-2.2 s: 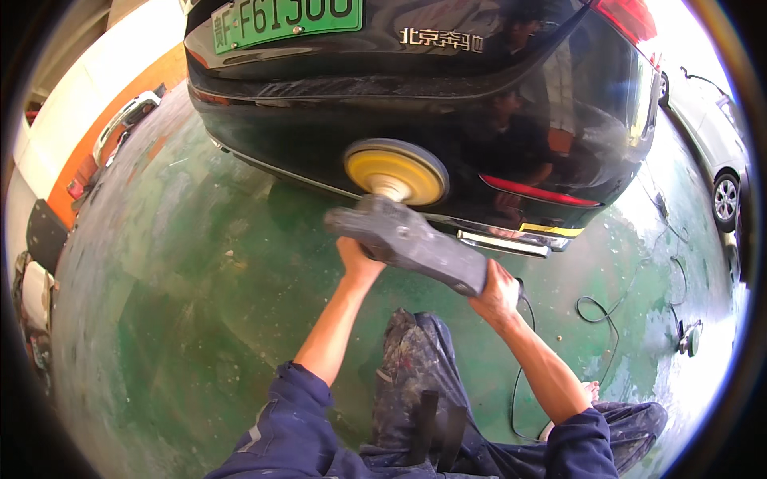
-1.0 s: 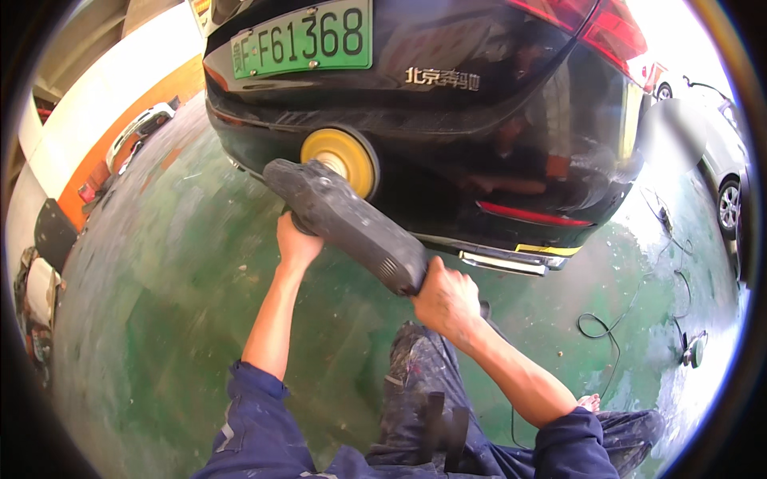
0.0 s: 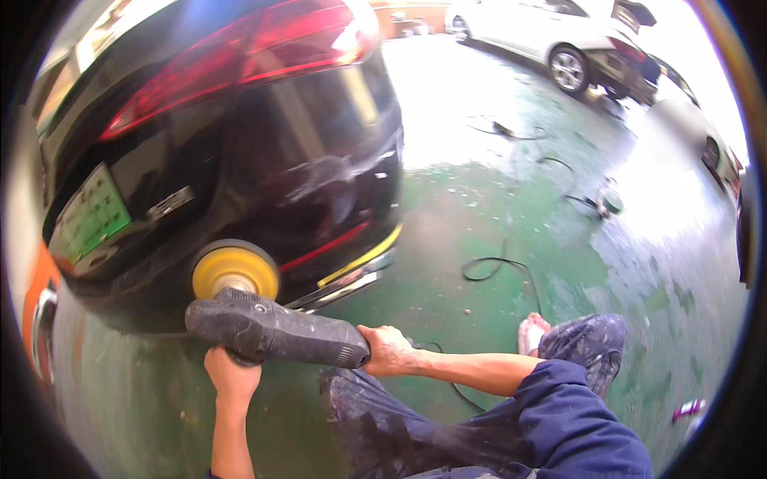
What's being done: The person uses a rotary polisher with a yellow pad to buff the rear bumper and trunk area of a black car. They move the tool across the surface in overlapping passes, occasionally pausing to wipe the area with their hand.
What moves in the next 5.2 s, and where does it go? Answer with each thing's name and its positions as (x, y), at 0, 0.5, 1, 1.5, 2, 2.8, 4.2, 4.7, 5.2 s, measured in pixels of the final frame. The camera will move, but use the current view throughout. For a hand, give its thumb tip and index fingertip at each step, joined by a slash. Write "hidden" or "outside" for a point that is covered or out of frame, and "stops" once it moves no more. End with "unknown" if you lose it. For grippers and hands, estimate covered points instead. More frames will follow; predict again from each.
rotary polisher with yellow pad: (258, 321) (334, 263) (288, 321) (379, 240) (378, 228) (340, 221) (334, 241) (364, 208) (388, 224)
left hand: (253, 346)/(246, 342) (327, 329)/(315, 307) (301, 358)/(287, 328) (378, 301)/(377, 282) (376, 277)/(375, 269) (332, 281)/(337, 272) (320, 302)/(329, 292) (375, 263)/(372, 255) (413, 264)/(399, 261)
right hand: (363, 361)/(358, 341) (382, 335)/(379, 321) (369, 343)/(374, 325) (403, 314)/(404, 303) (414, 309)/(414, 296) (428, 293)/(424, 277) (431, 302)/(425, 286) (448, 286)/(446, 273) (477, 266)/(465, 250)

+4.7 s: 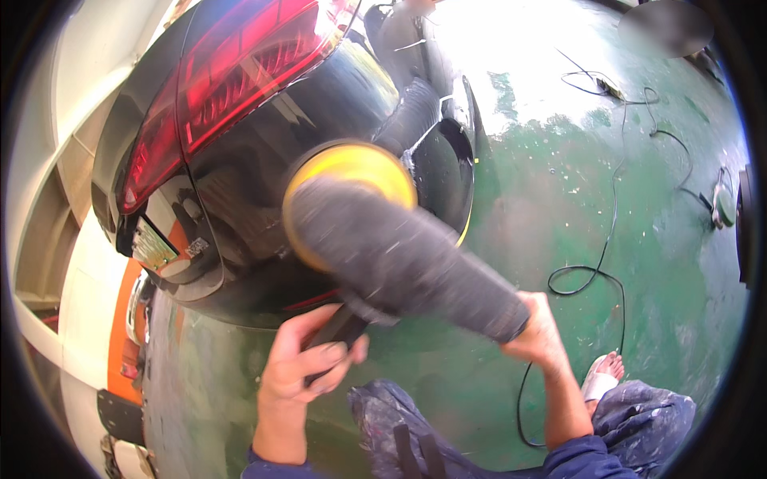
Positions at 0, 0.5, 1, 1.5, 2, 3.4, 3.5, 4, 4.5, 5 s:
rotary polisher with yellow pad: (381, 245) (420, 257) (361, 308) (420, 258) (452, 235) (427, 270) (450, 242) (428, 300) (370, 333) (462, 229)
left hand: (336, 350)/(362, 321) (401, 345)/(404, 324) (358, 373)/(357, 366) (432, 329)/(397, 320) (460, 315)/(421, 308) (432, 331)/(390, 336) (448, 323)/(408, 331) (440, 346)/(402, 352) (373, 365)/(349, 375) (444, 311)/(407, 321)
right hand: (495, 332)/(497, 315) (540, 310)/(531, 284) (509, 301)/(501, 281) (517, 291)/(505, 269) (533, 290)/(520, 265) (538, 313)/(526, 285) (540, 308)/(529, 285) (534, 326)/(529, 298) (516, 333)/(506, 307) (543, 316)/(528, 293)

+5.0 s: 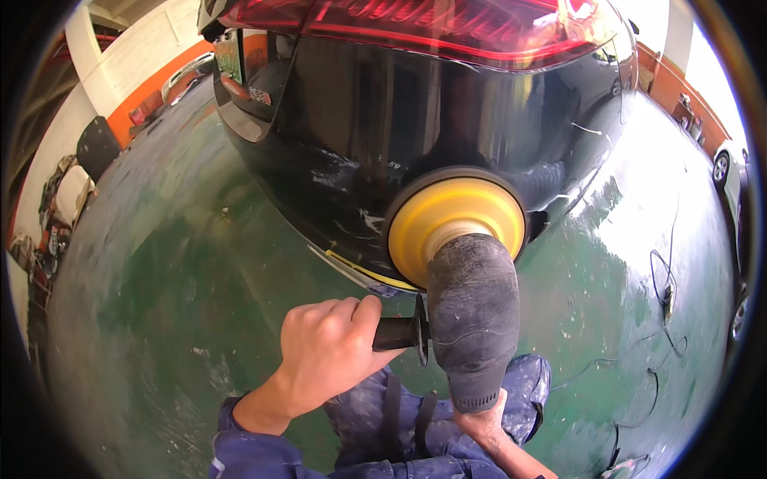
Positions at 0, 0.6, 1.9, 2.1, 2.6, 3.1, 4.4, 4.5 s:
rotary polisher with yellow pad: (467, 290) (412, 294) (478, 300) (493, 299) (333, 287) (402, 300) (438, 306) (423, 311)
left hand: (389, 338)/(357, 323) (353, 332)/(328, 322) (408, 351)/(376, 340) (413, 346)/(382, 338) (314, 315)/(291, 304) (354, 339)/(340, 333) (409, 362)/(407, 357) (399, 367)/(395, 367)
right hand: (445, 397)/(455, 373) (441, 405)/(458, 381) (461, 399)/(472, 383) (456, 389)/(467, 377) (419, 391)/(432, 370) (425, 379)/(438, 360) (423, 377)/(423, 358) (417, 379)/(415, 360)

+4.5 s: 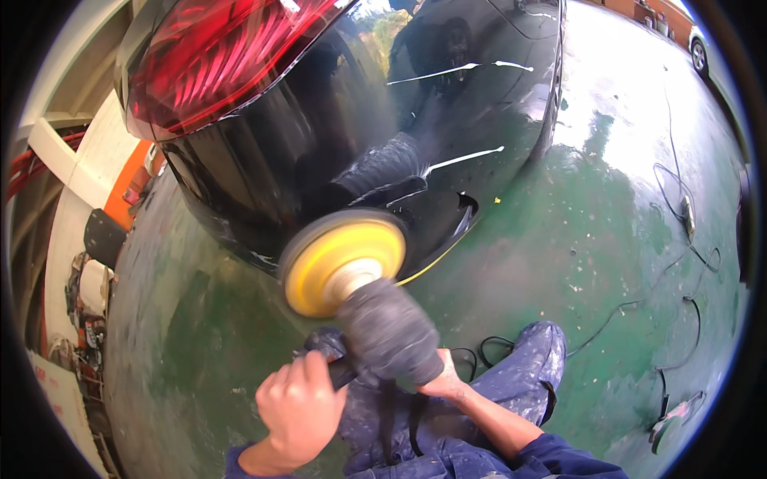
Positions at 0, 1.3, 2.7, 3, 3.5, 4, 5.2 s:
rotary polisher with yellow pad: (378, 314) (385, 288) (429, 296) (269, 332) (405, 325) (252, 329) (393, 341)
left hand: (339, 377)/(322, 379) (313, 353)/(301, 344) (315, 389)/(358, 384) (156, 359)/(197, 365) (259, 377)/(312, 387) (176, 368)/(217, 376) (253, 392)/(294, 395)
right hand: (405, 376)/(401, 358) (415, 376)/(423, 352) (352, 402)/(368, 377) (261, 387)/(278, 366) (328, 407)/(358, 388) (299, 407)/(315, 394) (356, 410)/(370, 392)

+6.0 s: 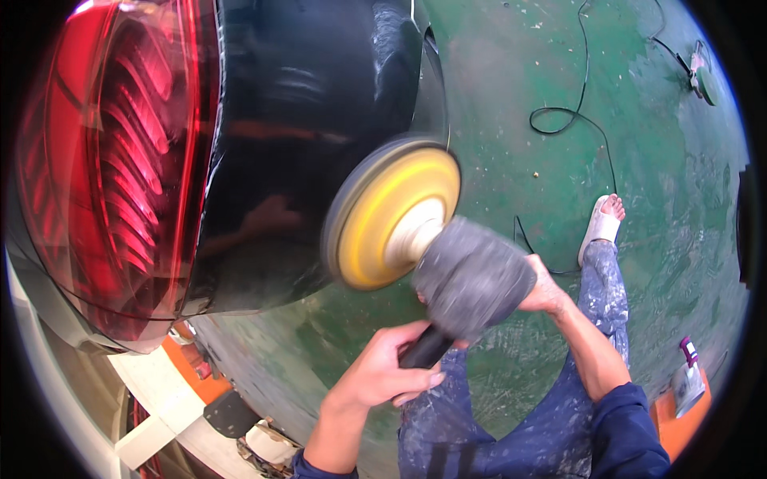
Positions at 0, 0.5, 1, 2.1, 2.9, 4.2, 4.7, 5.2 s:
rotary polisher with yellow pad: (449, 261) (435, 269) (383, 322) (397, 320) (447, 267) (479, 177) (434, 272) (414, 300)
left hand: (443, 379)/(455, 340) (455, 372)/(459, 341) (379, 383)/(378, 357) (385, 386)/(393, 366) (425, 373)/(436, 348) (497, 376)/(530, 309) (398, 417)/(431, 372) (393, 408)/(414, 373)
right hand: (495, 297)/(490, 268) (485, 292)/(477, 268) (422, 318)/(423, 295) (469, 311)/(472, 290) (497, 299)/(495, 270) (518, 291)/(502, 251) (470, 317)/(462, 294) (464, 317)/(455, 284)

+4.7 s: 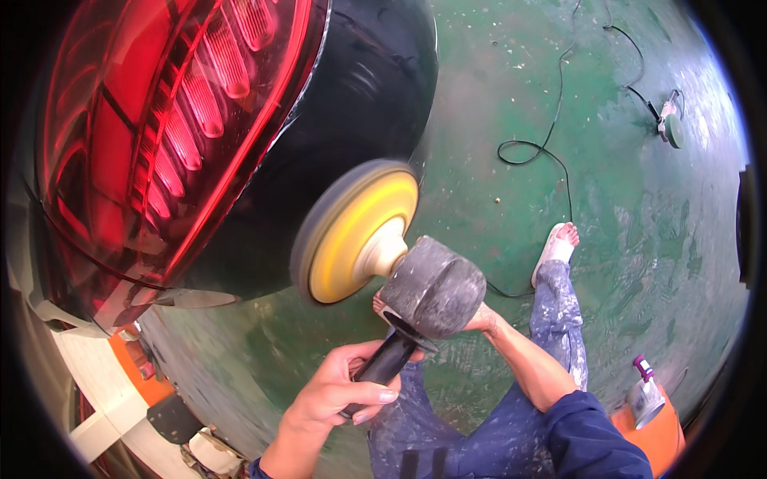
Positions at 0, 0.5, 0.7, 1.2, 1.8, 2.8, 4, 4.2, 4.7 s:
rotary polisher with yellow pad: (410, 273) (389, 298) (459, 212) (368, 322) (407, 293) (337, 338) (327, 341) (371, 287) (361, 306)
left hand: (389, 399)/(414, 358) (378, 395)/(394, 363) (454, 338)/(469, 299) (365, 397)/(373, 378) (393, 378)/(406, 352) (329, 373)/(321, 355) (333, 379)/(318, 353) (391, 360)/(373, 323) (380, 369)/(364, 344)
right hand: (435, 321)/(428, 300) (430, 320)/(422, 290) (458, 289)/(451, 268) (417, 327)/(411, 297) (431, 312)/(424, 284) (406, 327)/(410, 305) (449, 329)/(455, 301) (496, 297)/(499, 265) (467, 311)/(464, 285)

